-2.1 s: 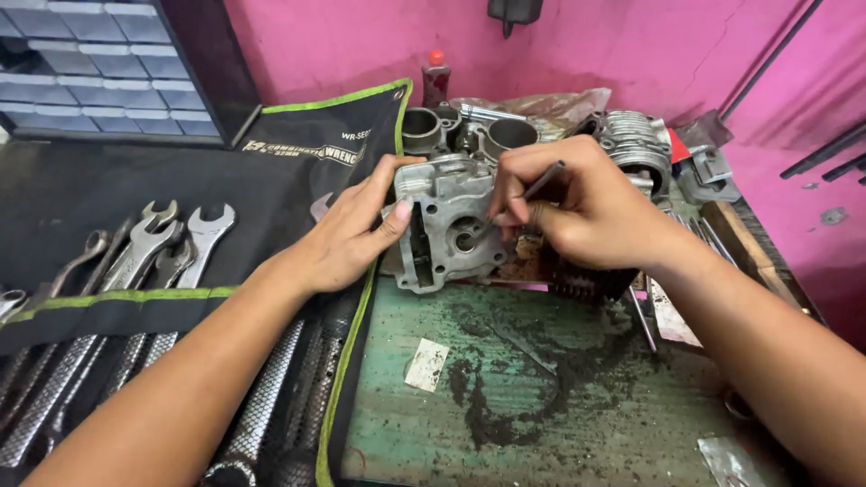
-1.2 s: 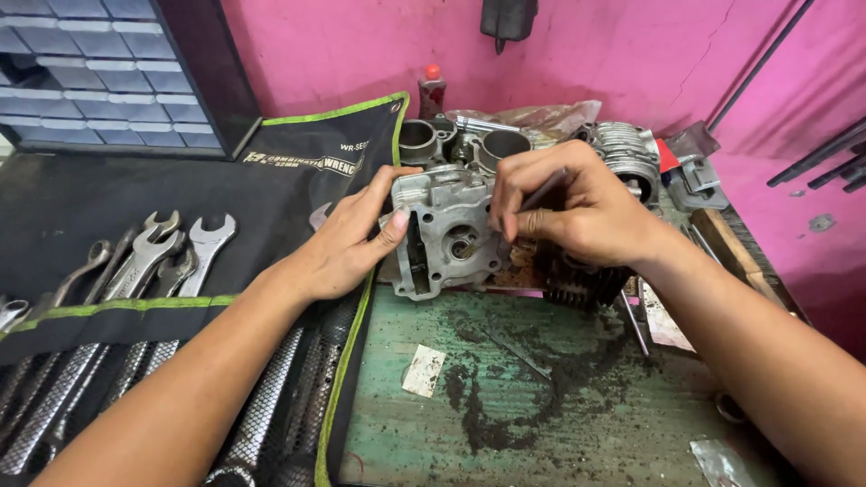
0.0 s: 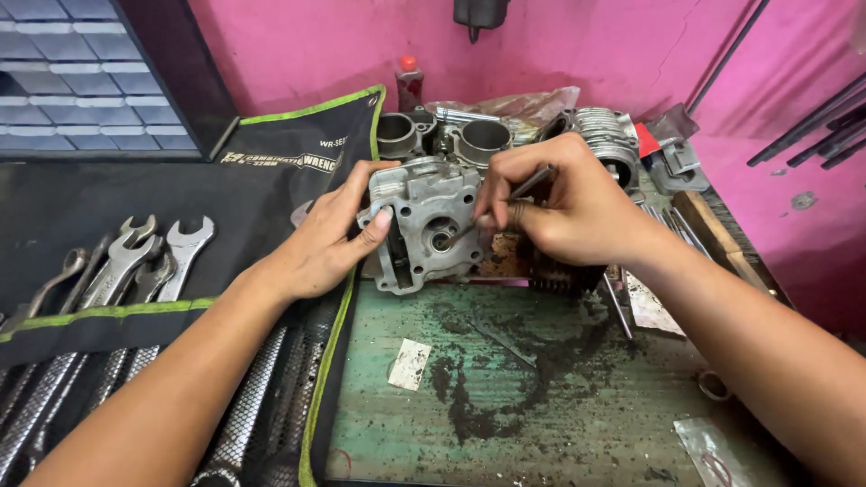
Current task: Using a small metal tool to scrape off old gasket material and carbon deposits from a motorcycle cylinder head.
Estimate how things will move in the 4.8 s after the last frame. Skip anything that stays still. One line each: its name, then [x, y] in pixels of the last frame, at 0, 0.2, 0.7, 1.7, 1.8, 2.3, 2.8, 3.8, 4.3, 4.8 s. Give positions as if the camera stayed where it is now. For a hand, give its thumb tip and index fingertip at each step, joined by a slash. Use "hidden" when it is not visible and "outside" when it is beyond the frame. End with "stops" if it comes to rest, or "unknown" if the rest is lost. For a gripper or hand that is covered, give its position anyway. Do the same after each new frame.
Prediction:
thin metal-handled brush: [501, 203] [498, 202] [492, 214] [488, 223] [487, 215] [484, 215] [497, 194] [488, 199] [474, 242] [479, 215]
right hand: [474, 217]/[496, 232] [480, 221]/[494, 229] [467, 232]/[490, 239] [458, 249]/[474, 249] [460, 245]/[475, 234] [453, 241]/[462, 236] [464, 206]/[481, 202] [463, 208]/[479, 208] [454, 262]/[473, 261] [461, 226]/[478, 230]

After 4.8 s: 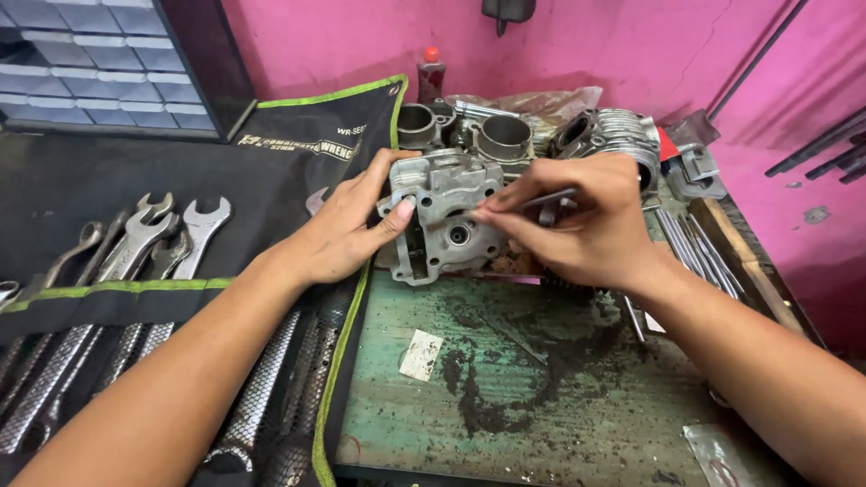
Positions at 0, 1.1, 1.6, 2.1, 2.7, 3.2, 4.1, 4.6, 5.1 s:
thin metal-handled brush: [506, 207] [503, 229] [495, 246] [499, 239] [498, 237] [511, 242] [512, 235] [510, 213] [512, 202]
right hand: [487, 217]/[504, 222] [475, 247]/[493, 248] [463, 263]/[485, 266] [474, 248]/[495, 257] [474, 247]/[489, 254] [481, 248]/[502, 267] [485, 238]/[497, 262] [497, 210]/[502, 237] [488, 200]/[505, 219]

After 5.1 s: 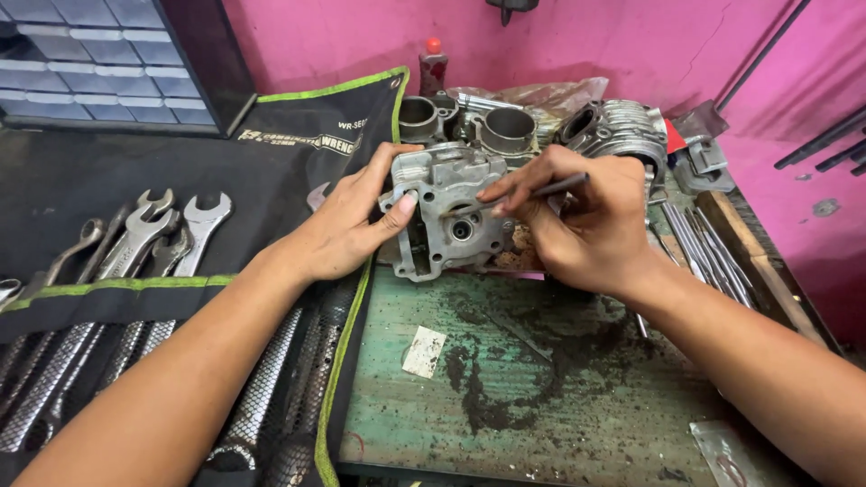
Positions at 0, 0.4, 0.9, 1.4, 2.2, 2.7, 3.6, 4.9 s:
thin metal-handled brush: [516, 196] [515, 195] [496, 251] [498, 265] [508, 264] [505, 256] [509, 239] [495, 263]
left hand: [417, 196]/[428, 147] [416, 199]/[423, 156] [399, 176]/[431, 144] [398, 178]/[428, 145] [401, 182]/[424, 146] [399, 189]/[424, 157] [395, 170]/[425, 157] [398, 175]/[422, 158]
right hand: [491, 194]/[508, 214] [516, 195]/[521, 213] [504, 265]/[521, 290] [496, 268]/[520, 291] [499, 257]/[533, 284] [521, 248]/[538, 273] [523, 233]/[525, 265] [507, 255]/[509, 285]

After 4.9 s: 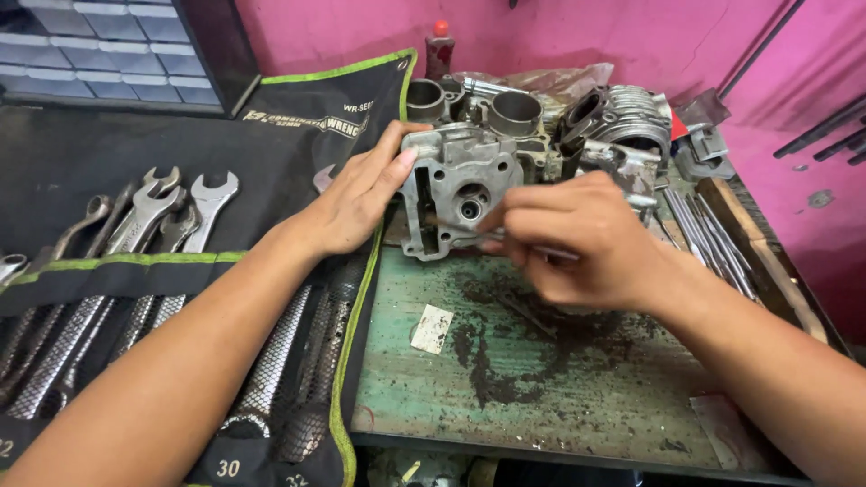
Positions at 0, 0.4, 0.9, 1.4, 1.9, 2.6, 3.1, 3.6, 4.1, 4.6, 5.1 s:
thin metal-handled brush: [507, 239] [513, 229] [504, 235] [514, 225] [527, 226] [539, 211] [543, 204] [518, 252] [522, 212] [507, 223] [497, 237]
right hand: [519, 232]/[522, 261] [523, 220]/[538, 244] [499, 234]/[524, 257] [513, 226]/[526, 245] [537, 223]/[551, 252] [507, 211]/[539, 237] [511, 198]/[554, 229] [526, 247]/[539, 273] [495, 218]/[506, 215] [495, 255]/[484, 224] [487, 261]/[483, 239]

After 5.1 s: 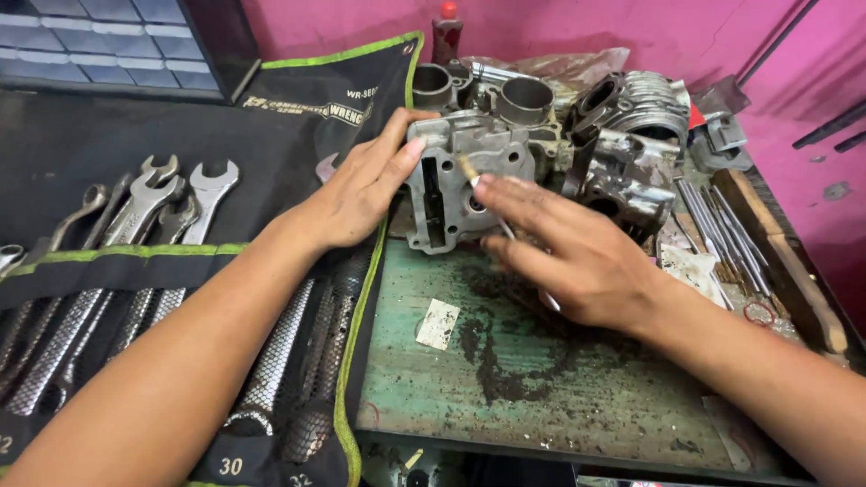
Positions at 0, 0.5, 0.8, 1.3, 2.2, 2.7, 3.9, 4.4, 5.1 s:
thin metal-handled brush: [507, 231] [511, 252] [524, 240] [522, 262] [512, 297] [496, 294] [550, 236] [537, 211] [527, 246]
right hand: [497, 256]/[493, 233] [504, 274]/[498, 265] [524, 244]/[523, 260] [516, 274]/[509, 272] [510, 316]/[497, 300] [506, 317]/[497, 309] [501, 257]/[535, 251] [488, 228]/[512, 221] [479, 238]/[495, 250]

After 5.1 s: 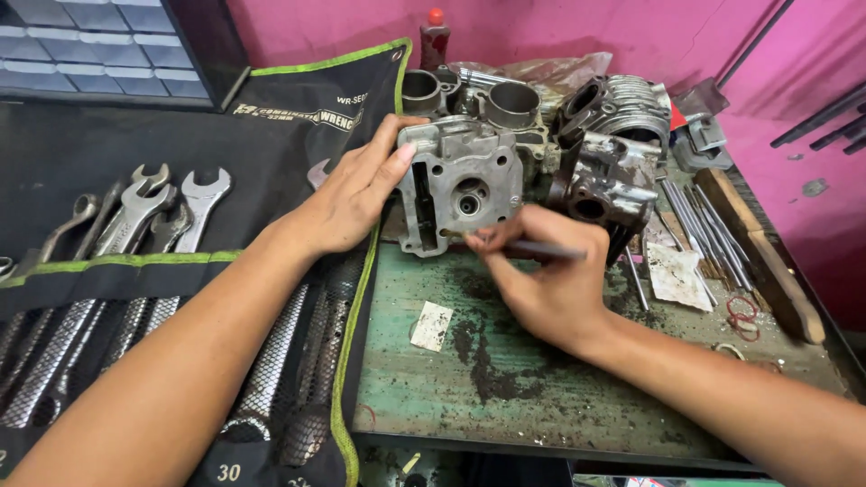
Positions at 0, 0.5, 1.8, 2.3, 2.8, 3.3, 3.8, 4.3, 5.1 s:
thin metal-handled brush: [514, 245] [482, 286] [491, 237] [489, 226] [503, 215] [503, 205] [500, 207] [524, 195] [514, 208]
right hand: [467, 239]/[483, 250] [475, 265]/[472, 280] [454, 237]/[473, 248] [469, 223]/[472, 237] [474, 215]/[485, 234] [468, 213]/[475, 223] [471, 212]/[469, 219] [492, 191]/[491, 200] [488, 213]/[494, 218]

